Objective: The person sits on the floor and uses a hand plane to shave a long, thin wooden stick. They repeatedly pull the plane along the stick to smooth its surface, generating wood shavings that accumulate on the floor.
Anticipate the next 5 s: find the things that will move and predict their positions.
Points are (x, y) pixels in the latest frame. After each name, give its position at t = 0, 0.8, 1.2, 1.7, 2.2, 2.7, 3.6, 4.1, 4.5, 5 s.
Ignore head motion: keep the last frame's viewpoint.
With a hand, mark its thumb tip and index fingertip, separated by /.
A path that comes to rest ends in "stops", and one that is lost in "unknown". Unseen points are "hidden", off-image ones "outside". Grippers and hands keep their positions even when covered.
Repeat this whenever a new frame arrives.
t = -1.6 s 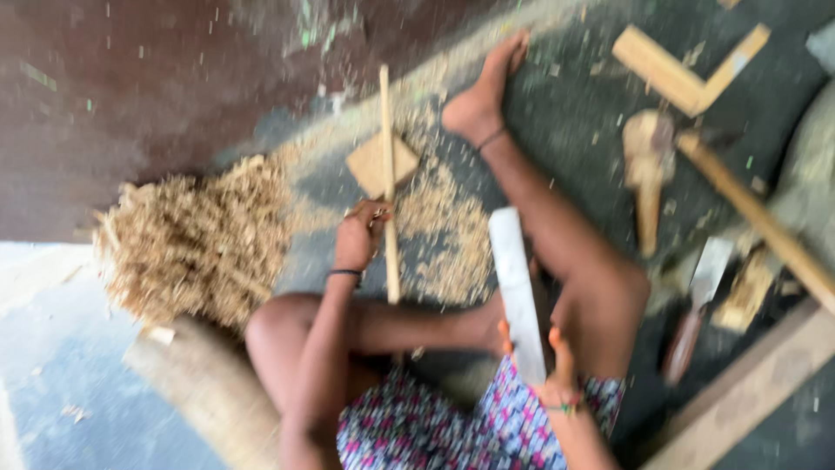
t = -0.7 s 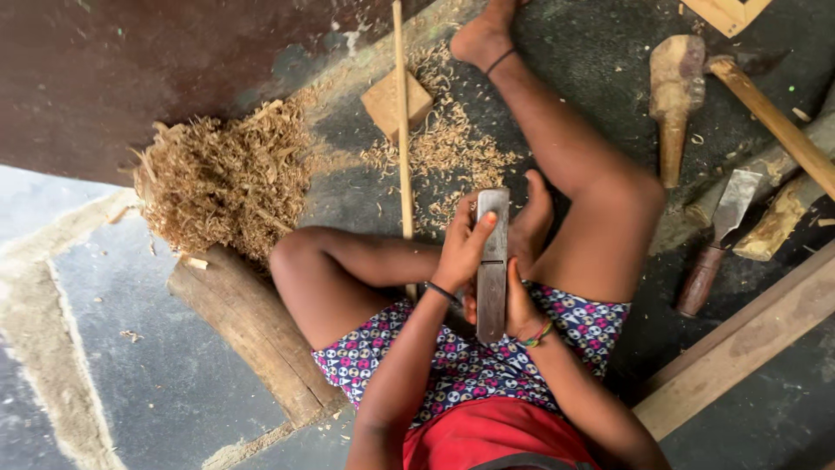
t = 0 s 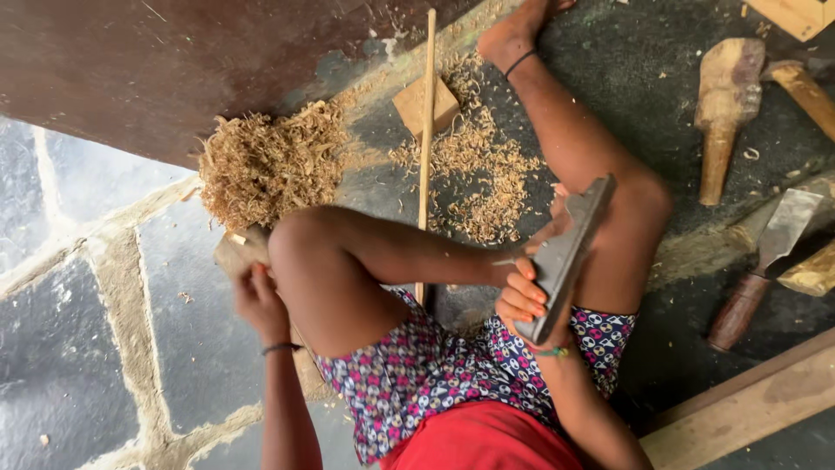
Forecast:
metal hand plane: (568, 258) (685, 322) (699, 319) (672, 346) (595, 279) (587, 264) (614, 269) stops
long thin wooden stick: (425, 157) (425, 157) (349, 183) (370, 191) (389, 179) (381, 156) (421, 182) (424, 173) (415, 140) (405, 137)
small wooden block: (425, 106) (425, 106) (425, 106) (425, 106) (425, 106) (425, 106) (425, 106) (425, 106) (393, 94) (393, 115)
left hand: (271, 268)/(272, 264) (347, 304)/(347, 300) (336, 294)/(338, 291) (344, 245)/(341, 246) (416, 287)/(415, 295) (420, 282)/(416, 287) (447, 294)/(445, 291) (440, 285)/(448, 283) (435, 293)/(437, 297) (432, 287)/(433, 294)
right hand: (556, 265)/(534, 278) (698, 348)/(655, 319) (697, 320)/(687, 318) (657, 319)/(679, 304) (596, 285)/(602, 286) (610, 272)/(612, 289) (634, 299)/(650, 330) (489, 109)/(496, 103) (410, 111)/(419, 64) (423, 127)/(406, 84)

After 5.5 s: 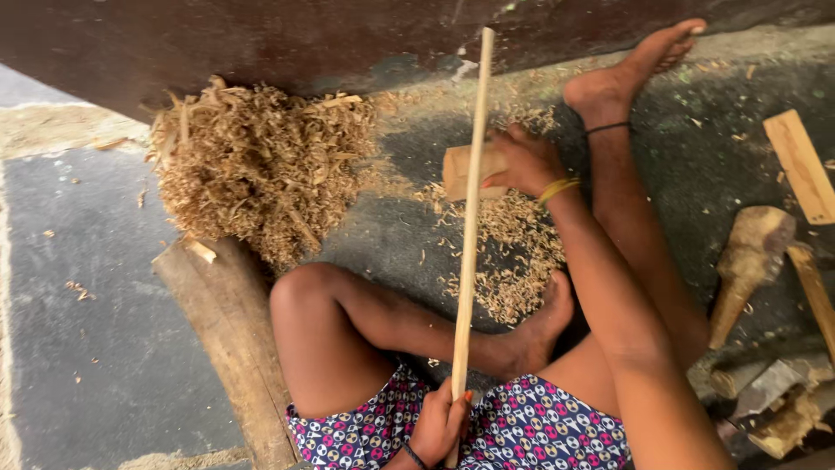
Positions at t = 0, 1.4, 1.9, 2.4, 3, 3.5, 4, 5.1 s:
metal hand plane: (667, 429) (667, 429) (667, 429) (667, 429) (667, 429) (680, 413) (676, 402) (727, 404)
long thin wooden stick: (470, 245) (463, 237) (467, 245) (461, 251) (419, 223) (448, 220) (423, 231) (472, 254)
small wooden block: (475, 172) (452, 123) stops
left hand: (466, 394)/(469, 397) (473, 372)/(475, 374) (484, 372)/(486, 369) (465, 375)/(459, 375) (433, 355)/(423, 358) (459, 354)/(448, 352) (476, 372)/(465, 371) (469, 386)/(458, 383)
right hand: (485, 190)/(487, 135) (462, 218)/(463, 209) (567, 344)/(579, 314) (733, 434)/(746, 431) (707, 458)/(721, 455) (653, 434)/(675, 447) (614, 415)/(658, 426) (654, 429)/(640, 414)

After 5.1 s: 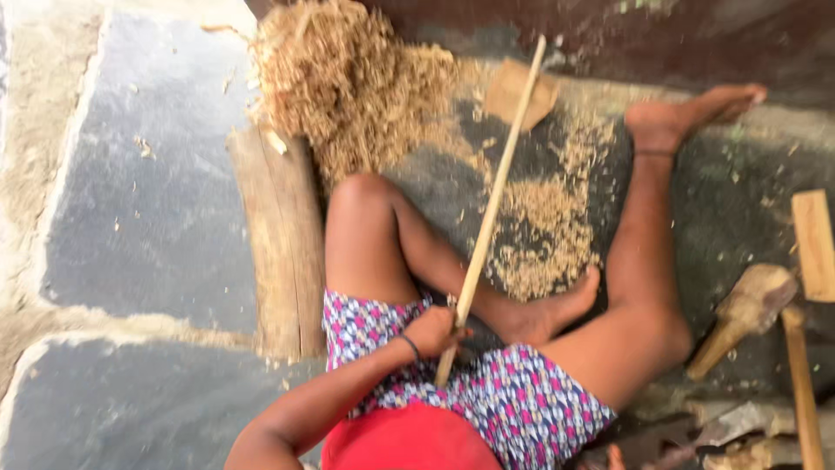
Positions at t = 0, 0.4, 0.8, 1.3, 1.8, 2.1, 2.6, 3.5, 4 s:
metal hand plane: (713, 360) (758, 349) (586, 258) (614, 293) (613, 305) (623, 304) (594, 291) (578, 282) (583, 291)
long thin wooden stick: (493, 209) (477, 185) (478, 179) (474, 179) (480, 197) (475, 208) (474, 194) (464, 195) (479, 223)
left hand: (465, 329)/(453, 325) (464, 295)/(453, 294) (461, 277)/(460, 277) (463, 279)/(458, 280) (466, 290)/(464, 290) (470, 296)/(463, 298) (465, 285)/(463, 289) (459, 270)/(458, 274) (485, 254)/(473, 271)
right hand: (618, 391)/(606, 380) (720, 395)/(718, 370) (557, 319)/(578, 295) (582, 337)/(598, 315) (565, 332)/(572, 307) (576, 336)/(575, 309) (552, 325)/(558, 302) (544, 316)/(549, 296) (547, 325)/(549, 305)

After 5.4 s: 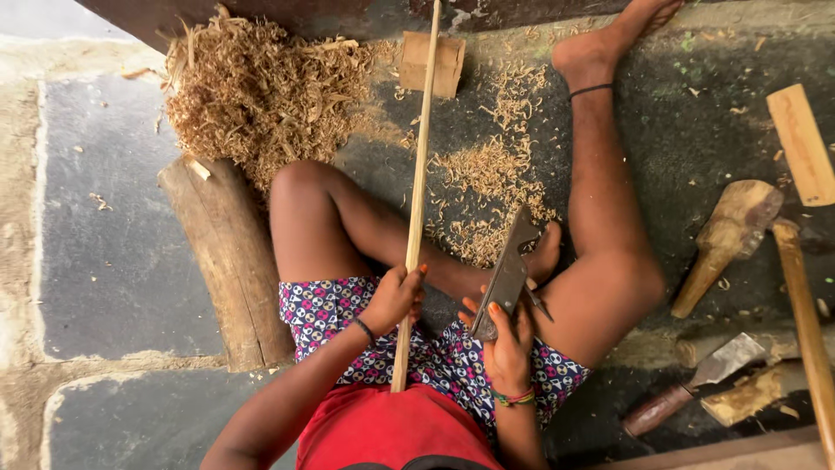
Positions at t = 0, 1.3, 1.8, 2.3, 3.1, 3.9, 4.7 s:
metal hand plane: (506, 274) (482, 269) (464, 266) (413, 241) (418, 250) (421, 255) (437, 245)
long thin wooden stick: (419, 189) (437, 187) (438, 190) (414, 183) stops
left hand: (422, 268)/(421, 281) (421, 260)/(425, 279) (414, 257)/(419, 260) (381, 198)/(382, 181) (428, 207)/(428, 199) (433, 209)/(433, 199) (425, 202)/(404, 175)
right hand: (494, 306)/(500, 282) (466, 300)/(474, 283) (448, 300)/(462, 279) (418, 297)/(440, 273) (404, 287)/(434, 256) (409, 290)/(437, 256) (427, 278)/(450, 251)

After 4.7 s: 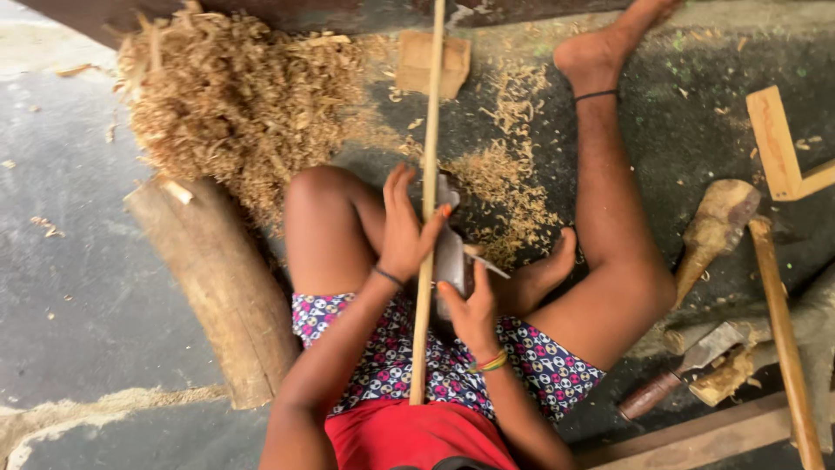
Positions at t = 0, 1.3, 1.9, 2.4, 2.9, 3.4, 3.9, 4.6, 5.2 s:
metal hand plane: (450, 248) (539, 278) (548, 277) (550, 302) (479, 296) (457, 277) (448, 276) (434, 285) (435, 270)
long thin wooden stick: (429, 193) (467, 244) (467, 244) (405, 212) (412, 198) (406, 200) (416, 187) stops
left hand: (442, 207)/(416, 177) (289, 333)/(298, 331) (253, 286)/(249, 276) (406, 204)/(413, 214) (423, 200)/(426, 213) (386, 190)/(380, 185) (380, 194)/(388, 185) (448, 238)/(436, 223) (449, 229)/(442, 219)
right hand: (443, 284)/(464, 253) (533, 311)/(537, 280) (541, 314)/(546, 281) (538, 336)/(550, 305) (475, 329)/(482, 296) (454, 316)/(463, 284) (445, 318)/(459, 289) (426, 317)/(442, 289) (423, 302)/(448, 270)

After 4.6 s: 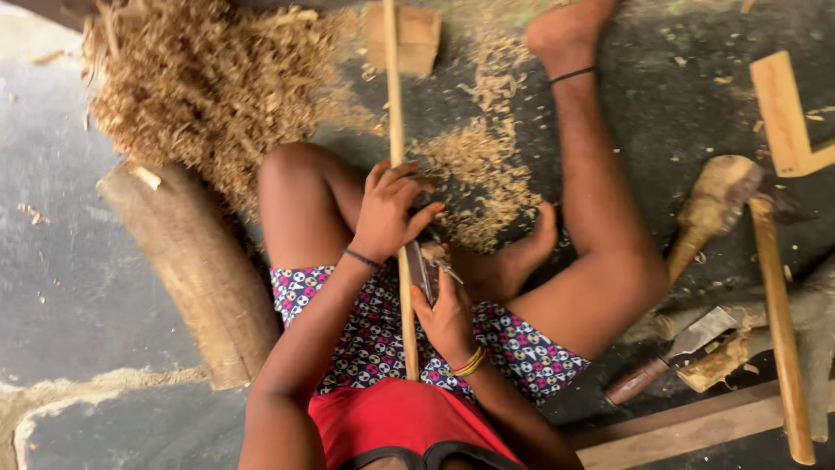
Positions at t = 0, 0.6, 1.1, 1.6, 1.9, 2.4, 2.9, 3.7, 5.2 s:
metal hand plane: (423, 255) (424, 239) (422, 269) (434, 126) (438, 195) (433, 146) (422, 235) stops
left hand: (439, 207)/(428, 190) (441, 198)/(435, 187) (439, 216)/(427, 214) (459, 65)/(449, 70) (447, 140)/(445, 143) (446, 94)/(443, 95) (430, 182)/(425, 180) (435, 187)/(431, 186) (438, 186)/(431, 186)
right hand: (413, 288)/(431, 260) (411, 272)/(438, 241) (414, 301)/(436, 274) (425, 156)/(453, 129) (422, 224)/(445, 199) (424, 180)/(445, 158) (414, 265)/(434, 242) (420, 269)/(442, 245) (416, 265)/(436, 237)

